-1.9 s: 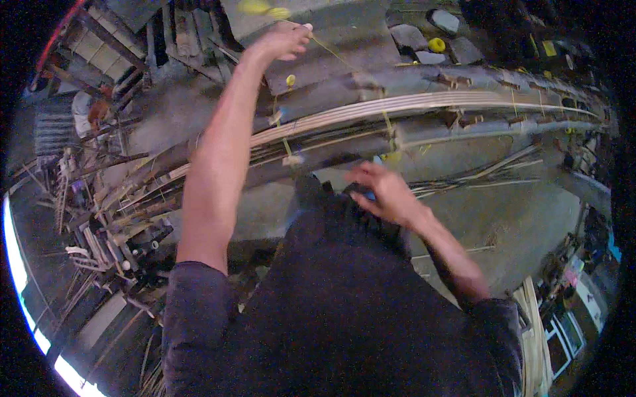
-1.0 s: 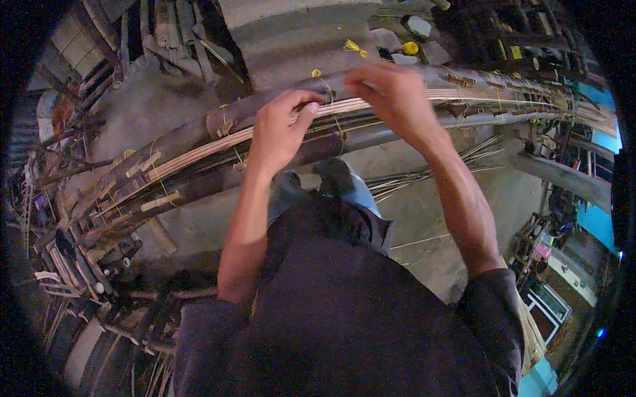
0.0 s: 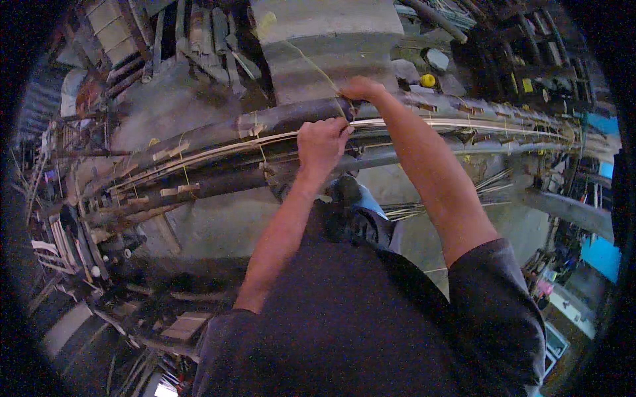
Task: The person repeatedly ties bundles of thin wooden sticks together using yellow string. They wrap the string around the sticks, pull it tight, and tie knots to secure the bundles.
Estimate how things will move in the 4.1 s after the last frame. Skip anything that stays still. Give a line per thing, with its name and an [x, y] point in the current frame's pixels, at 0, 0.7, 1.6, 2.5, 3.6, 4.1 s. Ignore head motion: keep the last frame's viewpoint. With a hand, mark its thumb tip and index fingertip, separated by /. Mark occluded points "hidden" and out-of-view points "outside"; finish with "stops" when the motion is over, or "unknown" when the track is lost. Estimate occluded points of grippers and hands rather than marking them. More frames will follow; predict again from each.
yellow string bundle: [266, 25] [385, 78] hidden hidden hidden hidden
yellow string bundle: hidden [334, 222] [252, 204] hidden hidden hidden
yellow string bundle: hidden hidden hidden hidden [172, 127] [213, 110]
left hand: [351, 131]/[344, 128] [335, 133]/[328, 132] [251, 147]/[252, 141] [257, 87]/[251, 103] [196, 167]/[198, 165] [188, 113]/[188, 128]
right hand: [331, 81]/[333, 73] [329, 203]/[335, 202] [280, 195]/[280, 193] [246, 223]/[260, 222] [165, 104]/[170, 117] [199, 241]/[205, 237]

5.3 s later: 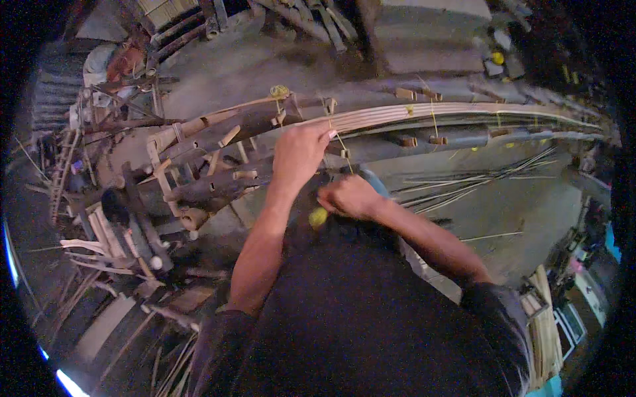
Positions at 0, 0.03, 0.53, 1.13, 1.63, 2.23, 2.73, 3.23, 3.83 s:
yellow string bundle: [318, 216] [315, 208] [356, 177] hidden hidden hidden hidden hidden hidden
yellow string bundle: [280, 92] [280, 92] [280, 92] [280, 92] [280, 92] [269, 202] hidden hidden hidden
yellow string bundle: hidden hidden hidden [209, 113] [233, 135] [284, 49] hidden hidden hidden
left hand: [338, 125]/[330, 129] [341, 120]/[336, 126] [329, 39]/[315, 42] [295, 130]/[291, 119] [288, 129]/[283, 129] [271, 68]/[264, 77] [289, 50]/[279, 42] [528, 139]/[532, 133] [527, 134]/[534, 124]
right hand: [321, 196]/[325, 195] [315, 193]/[322, 191] [328, 228]/[323, 196] [231, 116]/[251, 111] [268, 64]/[281, 68] [274, 220]/[279, 219] [384, 310]/[391, 299] [440, 193]/[437, 193] [445, 175]/[444, 177]

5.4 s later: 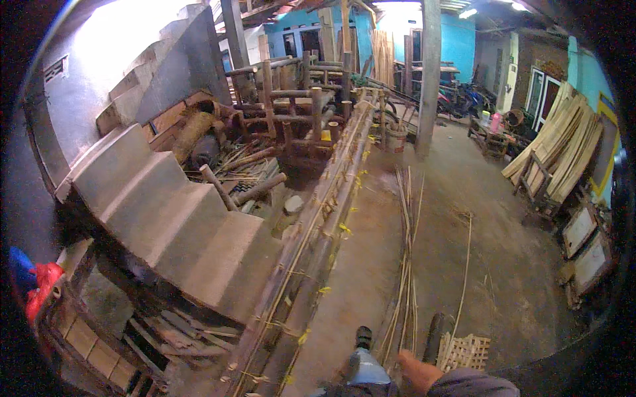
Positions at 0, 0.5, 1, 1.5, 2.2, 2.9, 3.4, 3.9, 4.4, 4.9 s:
long thin bamboo strip: [405, 347] hidden hidden hidden [334, 167] [342, 139] [343, 128] [340, 130] [335, 139] [338, 133]
left hand: outside [193, 370]/[186, 369] [361, 238]/[358, 243] [362, 183]/[362, 185] [359, 157]/[357, 160] [364, 133]/[363, 135] [348, 128]/[341, 130] [337, 141]/[338, 149] stops
right hand: [386, 362]/[391, 361] [385, 376]/[387, 379] [360, 240]/[360, 242] [402, 266]/[402, 269] [344, 141]/[344, 144] [350, 112]/[349, 116] [356, 106]/[354, 108] [341, 107]/[341, 110] [334, 127]/[338, 130] [337, 105]/[339, 112]

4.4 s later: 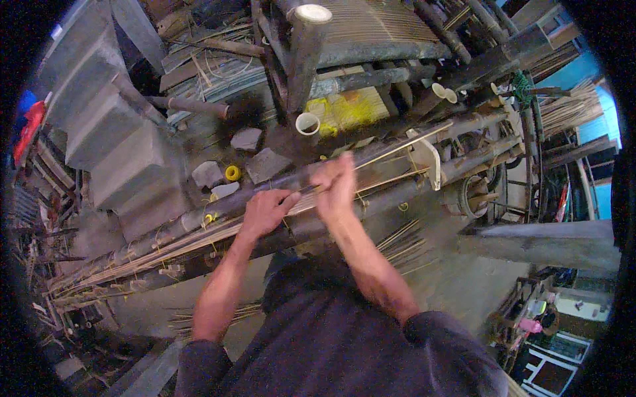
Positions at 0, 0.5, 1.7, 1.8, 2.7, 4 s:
long thin bamboo strip: [283, 198] [293, 199] [303, 198] [307, 200] [264, 225] [360, 189]
left hand: [298, 197]/[291, 200] [303, 194]/[294, 202] [308, 189]/[303, 192] [312, 192]/[307, 191] [352, 191]/[346, 186] [378, 143]/[369, 140]
right hand: [349, 153]/[338, 175] [443, 102]/[426, 127] [422, 143]/[412, 143] [415, 181]/[410, 176] [328, 189]/[323, 185] [414, 229]/[414, 224]

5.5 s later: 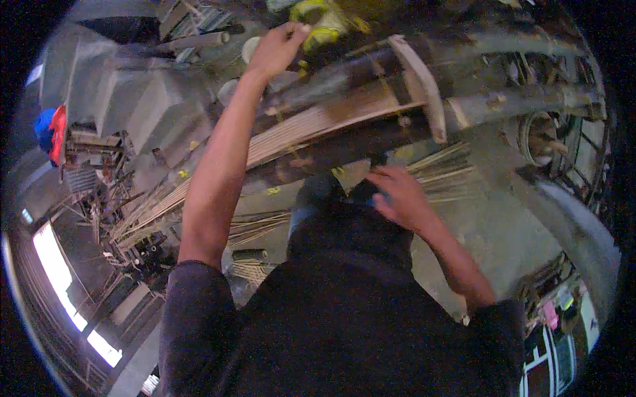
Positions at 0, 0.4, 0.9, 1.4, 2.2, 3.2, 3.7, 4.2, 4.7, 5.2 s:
long thin bamboo strip: [268, 159] [268, 159] [202, 191] [192, 191] [179, 201] hidden hidden hidden hidden hidden
yellow string bundle: hidden hidden hidden hidden [200, 216] [218, 85] hidden hidden hidden hidden
yellow string bundle: hidden hidden hidden hidden hidden [245, 234] [282, 190] [282, 190] hidden hidden
yellow string bundle: hidden hidden hidden hidden hidden hidden [186, 151] [207, 125] hidden hidden
yellow string bundle: hidden hidden hidden hidden hidden hidden hidden hidden [134, 215] [157, 187]
left hand: [307, 30]/[300, 30] [169, 132]/[177, 124] [183, 179]/[184, 169] [205, 186]/[203, 176] [226, 183]/[223, 172] [210, 93]/[220, 98] [176, 149]/[192, 141] [203, 129]/[202, 132] [191, 183]/[191, 180] [194, 194]/[195, 191]
right hand: [376, 193]/[371, 177] [252, 162]/[249, 154] [262, 167]/[262, 159] [256, 157]/[257, 153] [198, 205]/[194, 201] [250, 223]/[254, 218] [231, 216]/[237, 202] [225, 231]/[230, 239] [132, 218]/[134, 206] [172, 168]/[174, 157]

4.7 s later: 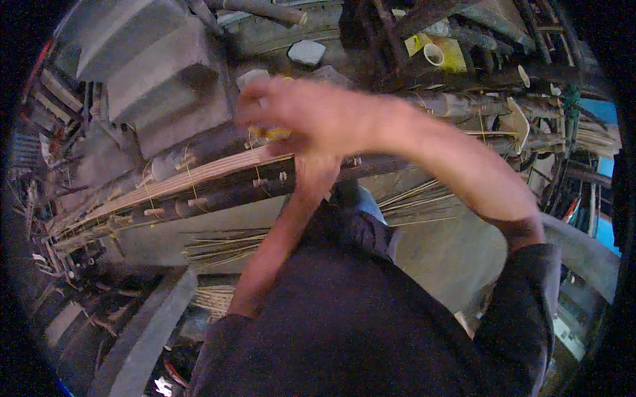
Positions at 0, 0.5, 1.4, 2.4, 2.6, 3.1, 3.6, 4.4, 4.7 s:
yellow string bundle: hidden hidden hidden [182, 161] [305, 71] hidden hidden hidden hidden
yellow string bundle: hidden hidden hidden [244, 231] [255, 213] hidden hidden hidden hidden
yellow string bundle: hidden hidden hidden hidden hidden hidden hidden [198, 119] [160, 130]
left hand: [340, 136]/[333, 133] [336, 152]/[333, 149] [278, 75]/[271, 71] [255, 156]/[259, 154] [271, 92]/[265, 105] [175, 128]/[183, 122] [206, 173]/[205, 169] [187, 106]/[194, 108] [119, 150]/[127, 146]
right hand: [275, 134]/[273, 115] [324, 103]/[328, 91] [301, 237]/[292, 213] [248, 230]/[256, 227] [250, 232]/[257, 228] [215, 227]/[219, 215] [186, 111]/[202, 108] [175, 208]/[176, 211] [191, 250]/[190, 251]

